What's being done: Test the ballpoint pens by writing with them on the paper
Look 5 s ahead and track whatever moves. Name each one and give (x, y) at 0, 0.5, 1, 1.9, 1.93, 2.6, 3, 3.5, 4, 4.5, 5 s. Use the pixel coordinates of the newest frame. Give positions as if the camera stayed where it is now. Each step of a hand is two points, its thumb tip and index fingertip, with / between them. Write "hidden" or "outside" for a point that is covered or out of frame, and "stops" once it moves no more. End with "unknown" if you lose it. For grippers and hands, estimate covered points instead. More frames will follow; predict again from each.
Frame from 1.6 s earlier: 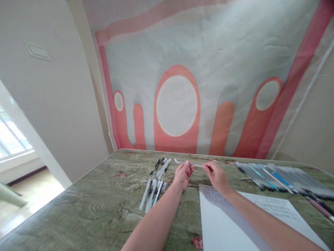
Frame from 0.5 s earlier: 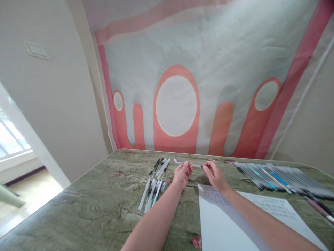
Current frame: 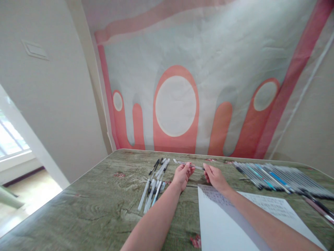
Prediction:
clear ballpoint pen with black end: (192, 166) (191, 166) (191, 166) (191, 166) (191, 166) (194, 166) (195, 166) (205, 161) (209, 157) (214, 158) (214, 171)
white sheet of paper with writing: (251, 222) (251, 222) (251, 222) (251, 222) (251, 222) (251, 222) (251, 222) (251, 222) (251, 224) (257, 207) (239, 207)
left hand: (189, 163)/(190, 164) (188, 163)/(189, 164) (187, 163)/(188, 163) (188, 163)/(189, 163) (188, 163)/(189, 163) (191, 164)/(191, 163) (190, 164)/(191, 163) (203, 173)/(202, 171) (211, 196)/(207, 188) (203, 179)/(201, 178) (193, 177)/(192, 174)
right hand: (206, 166)/(205, 175) (205, 167)/(204, 176) (205, 167)/(204, 172) (204, 168)/(204, 175) (204, 168)/(204, 176) (207, 165)/(206, 175) (208, 165)/(207, 176) (206, 166)/(201, 160) (211, 162)/(206, 157) (210, 155)/(212, 155) (205, 168)/(204, 170)

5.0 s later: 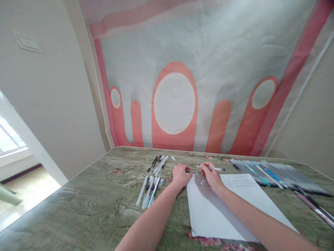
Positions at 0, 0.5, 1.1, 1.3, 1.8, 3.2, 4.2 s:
clear ballpoint pen with black end: (211, 168) (199, 165) (215, 175) (221, 176) (221, 173) (223, 176) (223, 176)
white sheet of paper with writing: (233, 202) (263, 213) stops
left hand: (191, 174)/(190, 171) (185, 173)/(184, 169) (189, 172)/(187, 171) (198, 175)/(197, 173) (224, 212)/(214, 194) stops
right hand: (202, 165)/(202, 167) (191, 168)/(193, 172) (206, 176)/(207, 180) (213, 176)/(215, 179) (212, 174)/(212, 178) (214, 176)/(215, 180) (213, 176)/(215, 180)

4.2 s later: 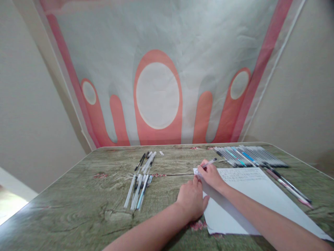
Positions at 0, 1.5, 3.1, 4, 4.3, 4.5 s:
left hand: (210, 197)/(201, 182) (210, 196)/(201, 182) (203, 189)/(196, 185) (164, 161)/(163, 162) unknown

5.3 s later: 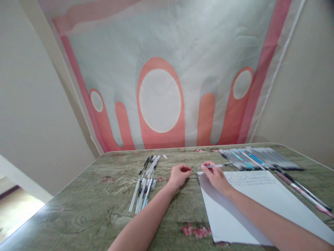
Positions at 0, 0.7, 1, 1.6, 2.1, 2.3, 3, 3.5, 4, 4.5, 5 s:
clear ballpoint pen with black end: (212, 166) (210, 167) (211, 167) (213, 166) (203, 180) (202, 182) (202, 181) (202, 182) (202, 182) (204, 182) (204, 178)
left hand: (191, 171)/(191, 170) (193, 176)/(193, 174) (195, 180)/(196, 181) (189, 168)/(186, 167) (184, 167)/(181, 161) (185, 168)/(182, 162) (185, 168)/(183, 162) (186, 168)/(183, 163) (186, 168)/(183, 163) (188, 169)/(186, 163) (174, 161)/(176, 157)
right hand: (203, 166)/(203, 168) (201, 168)/(201, 169) (201, 168)/(201, 169) (203, 167)/(201, 168) (200, 182)/(192, 171) (199, 183)/(191, 173) (199, 183)/(191, 174) (199, 182)/(191, 173) (200, 182)/(192, 174) (200, 183)/(192, 175) (201, 179)/(194, 172)

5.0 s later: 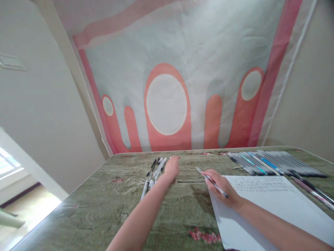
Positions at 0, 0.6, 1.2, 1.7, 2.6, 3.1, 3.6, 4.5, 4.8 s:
clear ballpoint pen with black end: (212, 182) (213, 177) (214, 171) (213, 172) (212, 177) (214, 179) (296, 180) (309, 191) (309, 191)
white sheet of paper with writing: (266, 209) (266, 209) (266, 209) (266, 209) (266, 209) (266, 209) (270, 213) (243, 207) (240, 208)
small translucent pen cap: (177, 161) (184, 164) (194, 171) (199, 174) (201, 178) hidden hidden hidden hidden
left hand: (181, 164)/(182, 160) (186, 164)/(186, 164) (195, 174)/(197, 172) (200, 178)/(203, 176) (202, 179)/(203, 180) (202, 179)/(204, 177) (242, 238)/(244, 213) (214, 228)/(220, 218) (209, 226)/(215, 216)
right hand: (209, 182)/(202, 175) (208, 178)/(205, 174) (215, 167)/(210, 169) (213, 170)/(208, 172) (212, 172)/(205, 175) (220, 182)/(218, 182) (298, 184)/(301, 190) (322, 201)/(330, 206) (321, 201)/(330, 206)

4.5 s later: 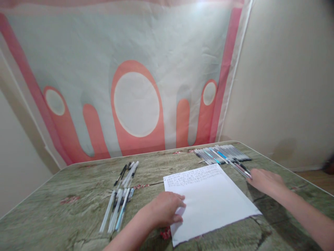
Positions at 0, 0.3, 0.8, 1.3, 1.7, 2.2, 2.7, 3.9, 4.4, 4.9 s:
clear ballpoint pen with black end: (244, 173) (244, 173) (249, 178) (249, 178) (249, 178) hidden hidden hidden hidden hidden
white sheet of paper with writing: (204, 197) (202, 199) (205, 205) (198, 205) stops
white and light blue pen: (123, 209) (123, 209) (123, 209) (123, 209) (123, 209) (123, 209) (121, 214) (138, 203) (141, 184) (163, 184)
left hand: (182, 224)/(187, 213) (178, 224)/(183, 213) (181, 232)/(185, 219) (178, 224)/(180, 214) (174, 221)/(178, 206) (122, 203)/(122, 203) (121, 207)/(123, 204) (142, 199)/(141, 200) (143, 180)/(142, 184) (163, 178)/(163, 178)
right hand: (250, 178)/(254, 181) (249, 179)/(254, 181) (212, 169)/(207, 168) (198, 162)/(197, 159) (193, 165)/(192, 162) (154, 204)/(150, 204) (126, 208)/(123, 206) (146, 192)/(148, 188) (148, 189)/(148, 191) (164, 182)/(160, 186)

